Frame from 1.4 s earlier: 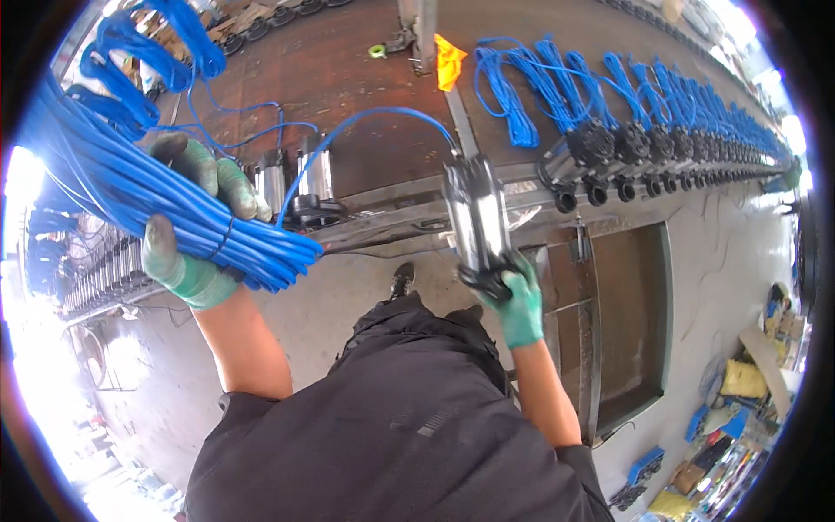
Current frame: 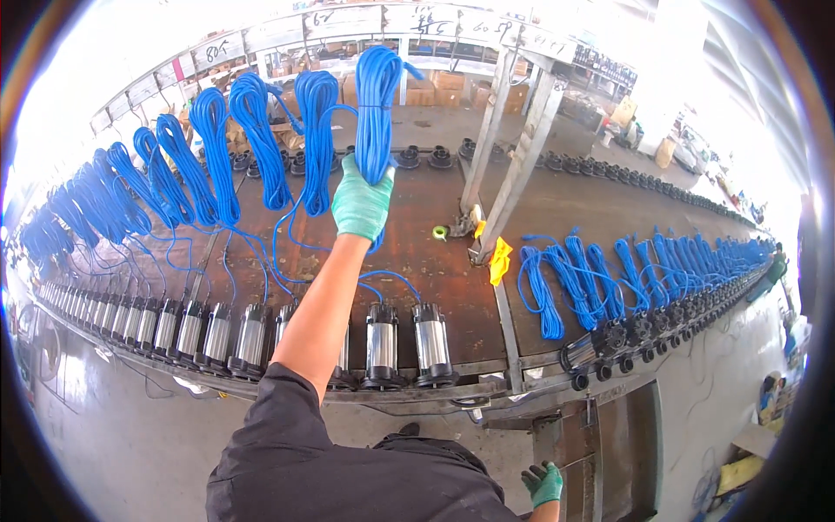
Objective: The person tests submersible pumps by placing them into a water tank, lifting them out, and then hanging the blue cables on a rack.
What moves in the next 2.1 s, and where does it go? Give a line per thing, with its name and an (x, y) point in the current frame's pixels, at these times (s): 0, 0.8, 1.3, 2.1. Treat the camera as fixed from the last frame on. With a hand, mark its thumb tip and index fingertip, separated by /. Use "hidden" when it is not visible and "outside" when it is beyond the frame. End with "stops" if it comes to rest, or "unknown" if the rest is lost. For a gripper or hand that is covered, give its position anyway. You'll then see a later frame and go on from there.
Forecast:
coiled blue cable bundle: (376, 115) (387, 117) (436, 162) (436, 162)
steel and black submersible pump: (591, 350) (591, 350) (591, 350) (601, 438)
left hand: (390, 169)/(360, 158) (391, 165)/(354, 147) (539, 301)/(531, 295) (641, 400)/(621, 420)
right hand: (553, 462)/(545, 462) (554, 467)/(547, 465) outside (567, 495)/(571, 487)

